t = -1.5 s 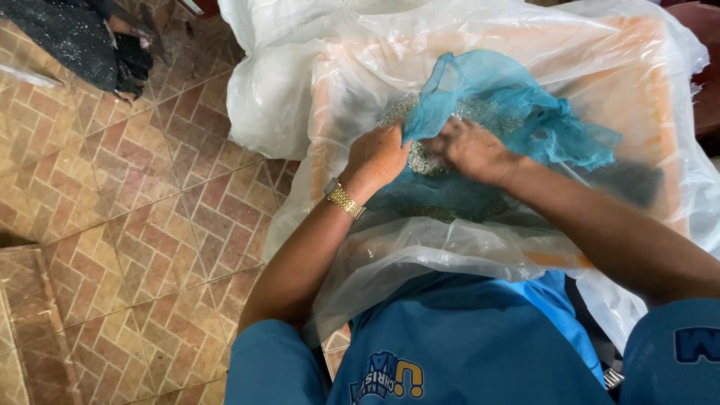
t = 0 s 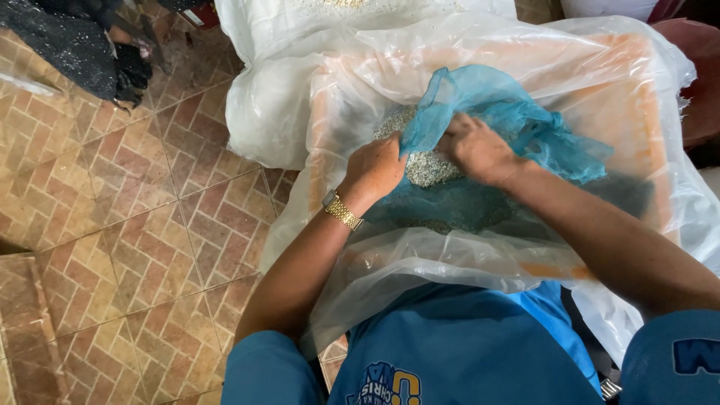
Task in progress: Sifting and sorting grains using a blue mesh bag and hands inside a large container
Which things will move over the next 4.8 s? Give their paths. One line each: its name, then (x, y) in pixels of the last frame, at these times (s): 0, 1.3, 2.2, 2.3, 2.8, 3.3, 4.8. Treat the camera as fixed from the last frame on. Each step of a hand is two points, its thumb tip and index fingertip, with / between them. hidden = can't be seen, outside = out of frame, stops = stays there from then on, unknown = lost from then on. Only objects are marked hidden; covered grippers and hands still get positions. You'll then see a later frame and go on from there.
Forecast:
heap of pale grains: (431, 168) (437, 160) (452, 142) (450, 142) (435, 164) (438, 165) (436, 160)
left hand: (406, 153)/(400, 139) (406, 152)/(401, 140) (405, 150)/(400, 140) (404, 150)/(400, 140) (405, 150)/(401, 139) (400, 148)/(401, 138) (408, 144)/(403, 123)
right hand: (444, 157)/(445, 150) (451, 139)/(459, 132) (421, 188)/(418, 175) (428, 180)/(425, 173) (437, 145)/(448, 140) (449, 138)/(459, 136) (444, 149)/(439, 141)

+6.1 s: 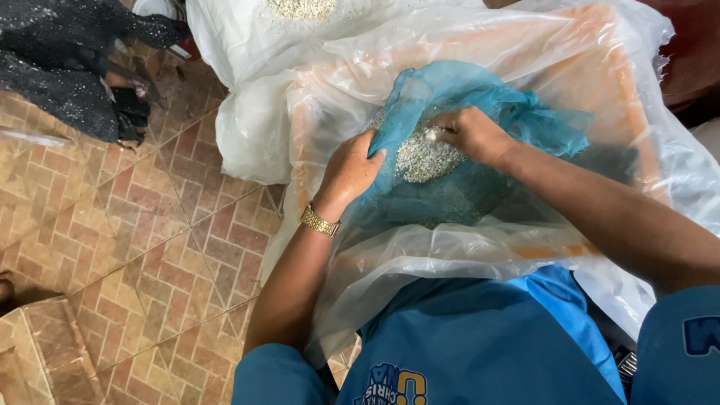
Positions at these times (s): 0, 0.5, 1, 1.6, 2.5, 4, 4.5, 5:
heap of pale grains: (426, 156) (423, 152) (425, 157) (429, 154) (435, 143) (423, 156) stops
right hand: (431, 139)/(430, 129) (437, 168)/(431, 154) (440, 138)/(434, 130) (448, 130)/(445, 126) (418, 189)/(403, 176) (428, 138)/(436, 133) (422, 150)/(433, 132) (438, 166)/(433, 152)

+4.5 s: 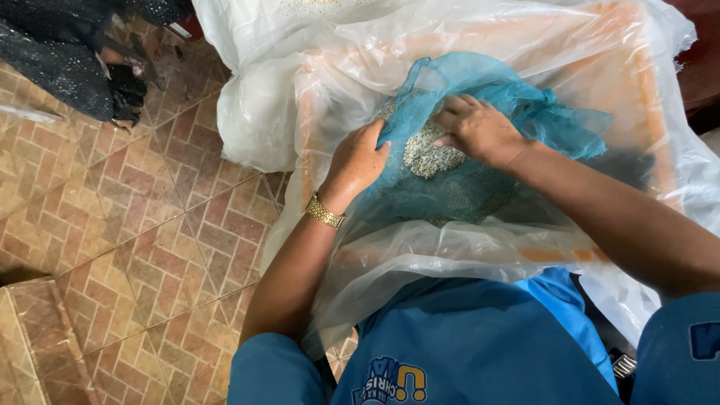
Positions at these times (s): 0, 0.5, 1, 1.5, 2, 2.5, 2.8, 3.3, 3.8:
blue mesh bag: (464, 128) (463, 128) (462, 131) (464, 130) (461, 134) (460, 131) (463, 97) (462, 90) (443, 88)
heap of pale grains: (430, 152) (426, 150) (431, 153) (430, 155) (441, 148) (439, 145) (439, 114) (427, 115) (406, 113)
left hand: (392, 143)/(384, 123) (390, 144)/(384, 124) (391, 144)/(383, 125) (390, 145)/(382, 125) (394, 178)/(384, 162) (375, 153)/(369, 158) (373, 139)/(378, 133) (374, 131)/(378, 128) (361, 104)/(373, 90)
right hand: (430, 145)/(442, 127) (444, 162)/(440, 148) (442, 130)/(445, 127) (429, 143)/(443, 132) (494, 131)/(496, 88) (533, 118)/(529, 112) (537, 84)/(522, 71) (536, 60)/(517, 19) (523, 64)/(504, 32)

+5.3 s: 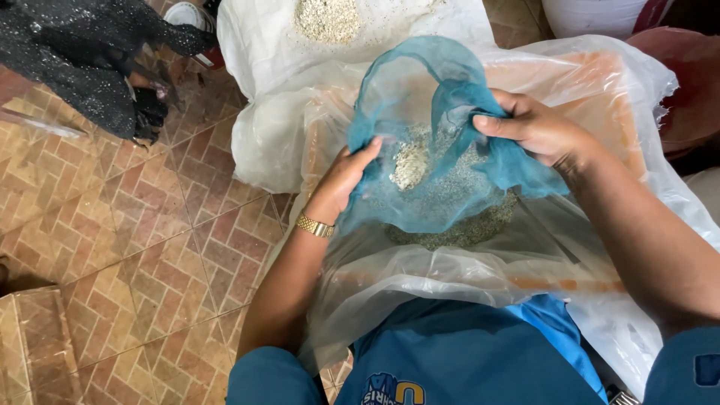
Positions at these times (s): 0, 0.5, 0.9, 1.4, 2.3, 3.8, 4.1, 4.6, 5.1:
blue mesh bag: (439, 146) (420, 158) (436, 149) (429, 150) (431, 156) (422, 149) (428, 144) (432, 137) (432, 139)
heap of pale grains: (411, 162) (424, 162) (422, 159) (408, 172) (420, 168) (429, 152) (432, 143) (437, 135) (416, 160)
left hand: (387, 135)/(382, 146) (355, 123)/(383, 111) (383, 144)/(375, 156) (378, 132)/(395, 133) (381, 139)/(377, 151) (358, 126)/(381, 112) (359, 125)/(378, 127) (373, 150)/(365, 149) (360, 138)/(366, 154)
right hand: (471, 125)/(461, 109) (461, 153)/(467, 150) (477, 133)/(463, 118) (465, 140)/(452, 122) (465, 150)/(453, 144) (473, 147)/(475, 145) (467, 130)/(478, 130) (472, 106)/(476, 115) (489, 129)/(474, 128)

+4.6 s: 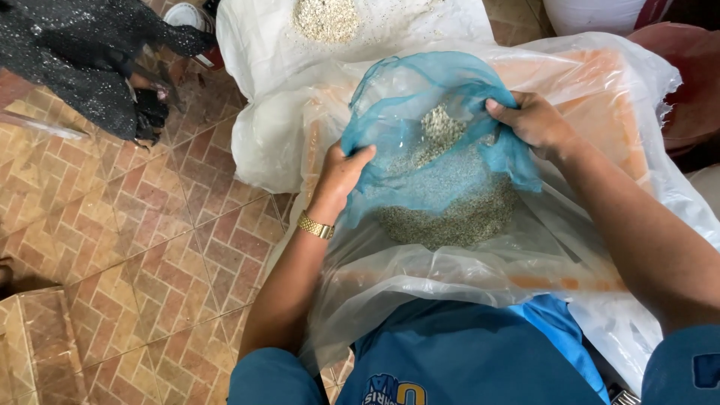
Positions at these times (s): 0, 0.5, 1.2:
blue mesh bag: (433, 135) (433, 138) (429, 149)
heap of pale grains: (438, 133) (417, 159) (423, 163)
left hand: (373, 149)/(366, 148) (361, 137)/(367, 153) (363, 132)/(379, 139)
right hand: (474, 104)/(478, 113) (491, 127)/(475, 126) (482, 153)/(498, 154)

